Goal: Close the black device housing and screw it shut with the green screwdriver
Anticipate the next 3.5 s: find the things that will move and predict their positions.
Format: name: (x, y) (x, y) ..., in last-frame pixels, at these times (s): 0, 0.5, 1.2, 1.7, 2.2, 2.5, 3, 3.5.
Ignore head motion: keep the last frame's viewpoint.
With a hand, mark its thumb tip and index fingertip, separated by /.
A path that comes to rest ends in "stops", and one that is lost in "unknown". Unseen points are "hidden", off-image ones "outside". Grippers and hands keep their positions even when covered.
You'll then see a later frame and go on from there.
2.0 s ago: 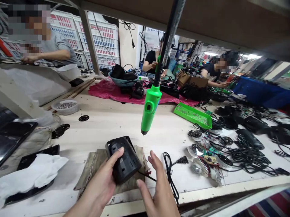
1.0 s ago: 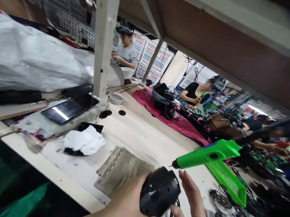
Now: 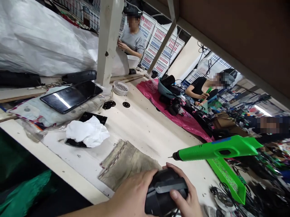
black device housing with cord: (166, 191) (167, 183) (160, 183) (159, 186) (156, 185) (157, 185) (158, 187) (165, 184)
left hand: outside/(159, 169) (160, 212)/(159, 161) (145, 159)/(151, 160) (141, 164)/(146, 161) (145, 171)/(148, 163) (147, 165)/(149, 163) (149, 167)/(151, 159) (160, 204)/(160, 161)
right hand: (171, 189)/(168, 167) (177, 185)/(180, 168) (168, 170)/(178, 164) (172, 174)/(177, 164) (166, 177)/(168, 163) (167, 177)/(169, 163) (170, 174)/(171, 161) (188, 184)/(175, 162)

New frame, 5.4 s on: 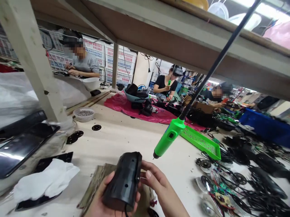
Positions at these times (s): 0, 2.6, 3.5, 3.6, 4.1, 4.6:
black device housing with cord: (123, 181) (136, 188) (135, 184) (134, 185) (132, 185) (132, 187)
green electric screwdriver: (169, 138) hidden hidden (164, 212) (200, 211) (201, 208)
left hand: (121, 174)/(136, 179) (141, 191)/(139, 173) (139, 181)/(138, 174) (139, 182)/(138, 175) (133, 179)/(133, 174) (134, 179)/(134, 177)

